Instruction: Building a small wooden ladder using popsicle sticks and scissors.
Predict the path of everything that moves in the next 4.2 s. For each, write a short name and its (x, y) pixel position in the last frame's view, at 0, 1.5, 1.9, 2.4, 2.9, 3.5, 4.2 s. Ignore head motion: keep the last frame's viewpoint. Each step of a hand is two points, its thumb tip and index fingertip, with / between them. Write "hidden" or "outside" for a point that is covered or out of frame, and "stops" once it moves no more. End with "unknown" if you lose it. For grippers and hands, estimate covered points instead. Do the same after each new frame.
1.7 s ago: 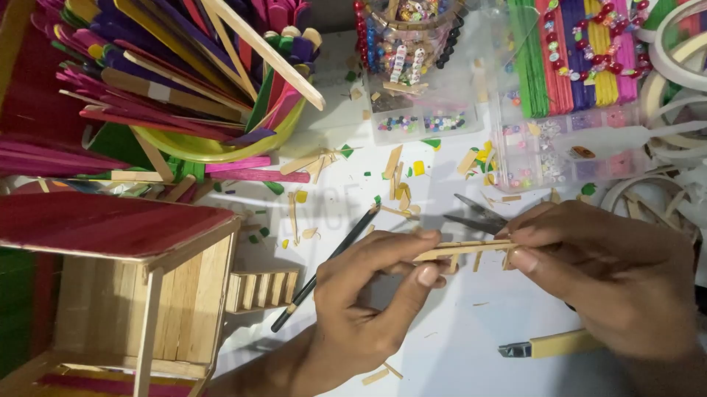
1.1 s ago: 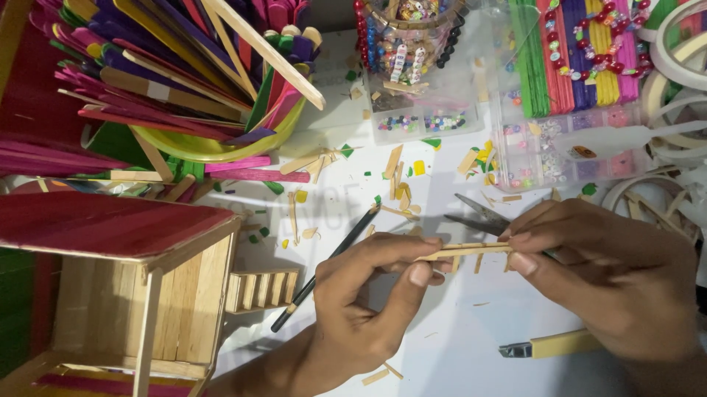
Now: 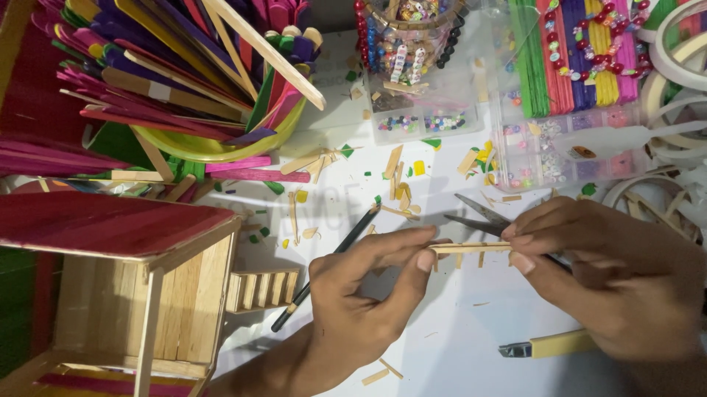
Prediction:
small wooden popsicle-stick ladder piece: (471, 249) (469, 250) (462, 251) (465, 254) (462, 257) (463, 262) (471, 257)
left hand: (429, 258)/(427, 232) (431, 263)/(427, 247) (427, 262)/(418, 252) (424, 263)/(420, 254) (428, 265)/(421, 255) (451, 281)/(429, 235) (419, 254)/(418, 197)
right hand: (518, 255)/(521, 245) (512, 255)/(519, 251) (508, 250)/(505, 249) (503, 254)/(494, 244) (503, 258)/(499, 255) (505, 256)/(501, 261) (517, 249)/(518, 263)

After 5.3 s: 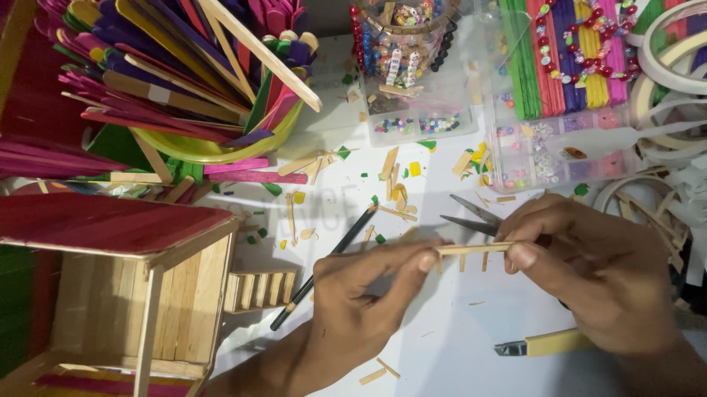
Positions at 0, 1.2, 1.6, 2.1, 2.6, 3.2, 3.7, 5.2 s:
small wooden popsicle-stick ladder piece: (473, 250) (462, 268) (467, 267) (443, 269) (452, 290) (453, 290) (447, 279) (444, 269)
left hand: (427, 260)/(437, 246) (453, 276)/(451, 264) (455, 278)/(454, 267) (438, 272)/(433, 260) (452, 296)/(459, 274) (438, 284)/(445, 266) (449, 285)/(450, 272) (438, 271)/(435, 268)
right hand: (516, 245)/(513, 258) (493, 255)/(488, 256) (491, 263)/(490, 253) (469, 297)/(464, 261) (459, 289)/(462, 277) (474, 293)/(467, 316) (489, 301)/(477, 265) (508, 260)/(487, 251)

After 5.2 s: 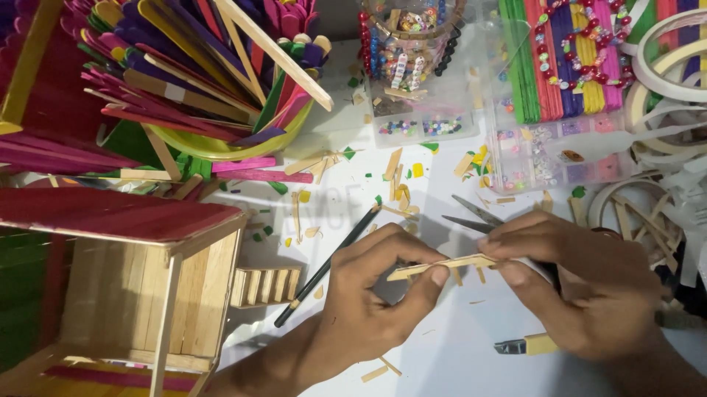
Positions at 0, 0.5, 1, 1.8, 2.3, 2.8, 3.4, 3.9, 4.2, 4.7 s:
small wooden popsicle-stick ladder piece: (447, 266) (455, 255) (459, 256) (458, 253) (456, 269) (455, 266) (420, 257) (414, 262) (403, 237) (393, 231)
scissors with black and red handles: (493, 226) (493, 226) (493, 226) (493, 226) (493, 226) (493, 226) (493, 226) (537, 248) (573, 264) (559, 264)
left hand: (442, 267)/(440, 265) (429, 255)/(432, 248) (422, 252)/(436, 246) (438, 259)/(434, 242) (452, 277)/(444, 259) (442, 273)/(431, 208) (441, 259)/(426, 235) (440, 269)/(399, 219) (441, 272)/(401, 208) (433, 256)/(401, 211)
right hand: (509, 258)/(490, 250) (503, 254)/(487, 251) (497, 255)/(492, 255) (481, 259)/(475, 250) (467, 276)/(467, 266) (486, 271)/(481, 257) (507, 273)/(509, 247) (570, 285)/(537, 245) (608, 302)/(588, 244) (564, 326)/(557, 241)

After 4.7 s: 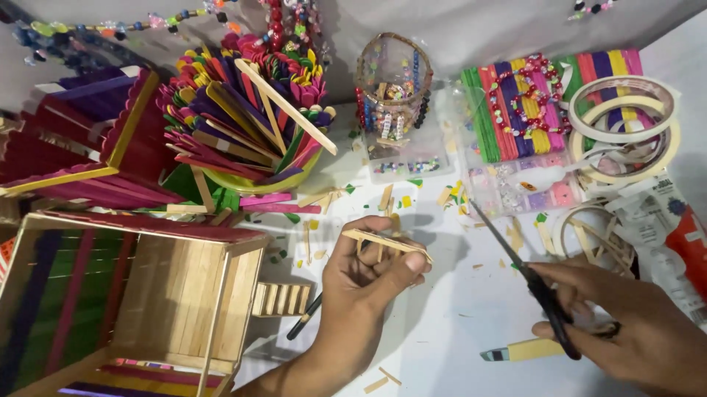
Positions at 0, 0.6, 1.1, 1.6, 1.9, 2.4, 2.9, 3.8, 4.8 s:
small wooden popsicle-stick ladder piece: (386, 243) (375, 239) (387, 257) (392, 257) (391, 256) (390, 257) (387, 257) (388, 267) (390, 272)
scissors with black and red handles: (525, 271) (492, 279) (461, 298) (458, 294) (452, 287) (444, 282) (453, 294) (455, 300) (538, 271)
left hand: (417, 260)/(392, 228) (396, 247)/(384, 235) (420, 266)/(399, 256) (424, 268)/(404, 257) (422, 266)/(404, 255) (421, 265)/(403, 257) (420, 267)/(399, 256) (425, 277)/(401, 263) (416, 286)/(398, 272)
right hand: (545, 335)/(530, 258) (501, 369)/(481, 268) (476, 363)/(461, 308) (486, 365)/(463, 325) (491, 366)/(460, 323) (492, 351)/(449, 305) (474, 374)/(463, 327) (475, 379)/(463, 338) (536, 366)/(518, 278)

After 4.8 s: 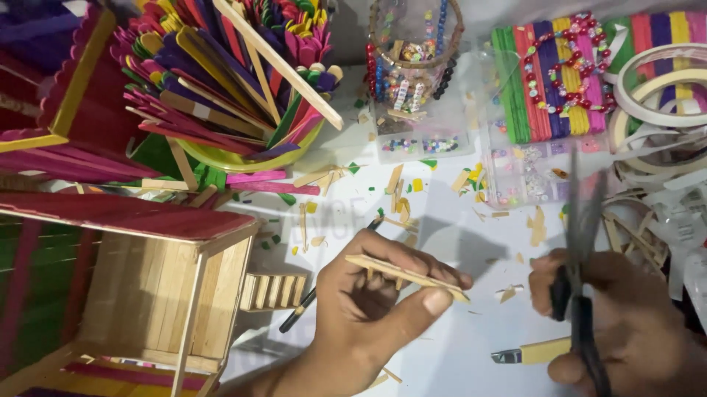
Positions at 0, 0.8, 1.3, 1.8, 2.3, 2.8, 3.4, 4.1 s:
small wooden popsicle-stick ladder piece: (407, 277) (419, 258) (430, 260) (480, 274) (475, 262) (463, 229) (501, 286) (538, 357)
scissors with black and red handles: (578, 276) (537, 228) (531, 261) (563, 236) (577, 236) (525, 262) (506, 260) (520, 267)
left hand: (439, 295)/(417, 277) (428, 254)/(426, 256) (434, 249)/(439, 257) (458, 278)/(459, 276) (431, 261)/(437, 254) (405, 242)/(403, 207) (439, 267)/(446, 255) (540, 357)/(534, 353)
right hand: (555, 373)/(540, 274) (539, 287)/(578, 284) (506, 319)/(556, 300) (524, 290)/(573, 238) (530, 290)/(538, 270) (537, 307)/(544, 271) (564, 292)/(551, 298) (554, 368)/(549, 364)

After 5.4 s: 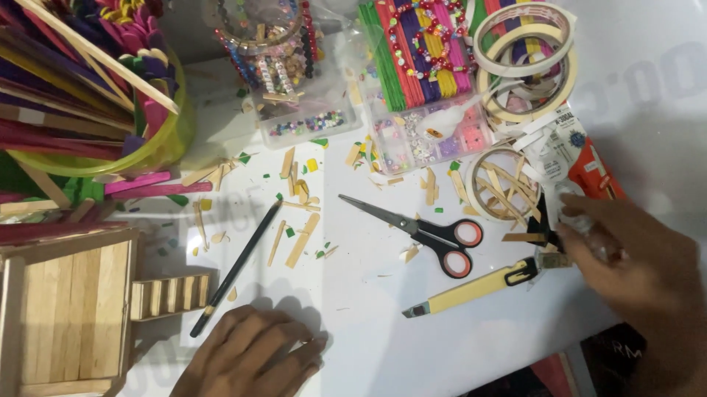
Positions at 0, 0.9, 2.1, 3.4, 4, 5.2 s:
scissors with black and red handles: (415, 227) (415, 227) (415, 227) (418, 230) (449, 228) hidden
cut plain popsicle stick: (303, 239) (303, 239) (303, 239) (303, 239) (303, 239) (324, 227)
left hand: (314, 346)/(320, 338) (275, 349)/(288, 336) (278, 338)/(283, 335) (299, 287)/(310, 283) (290, 298)/(320, 282) (286, 300)/(297, 286)
right hand: (562, 226)/(565, 199) (547, 217)/(537, 197) (377, 275)/(378, 271) (455, 258)/(427, 234) (491, 258)/(467, 221) (342, 229)/(340, 224)

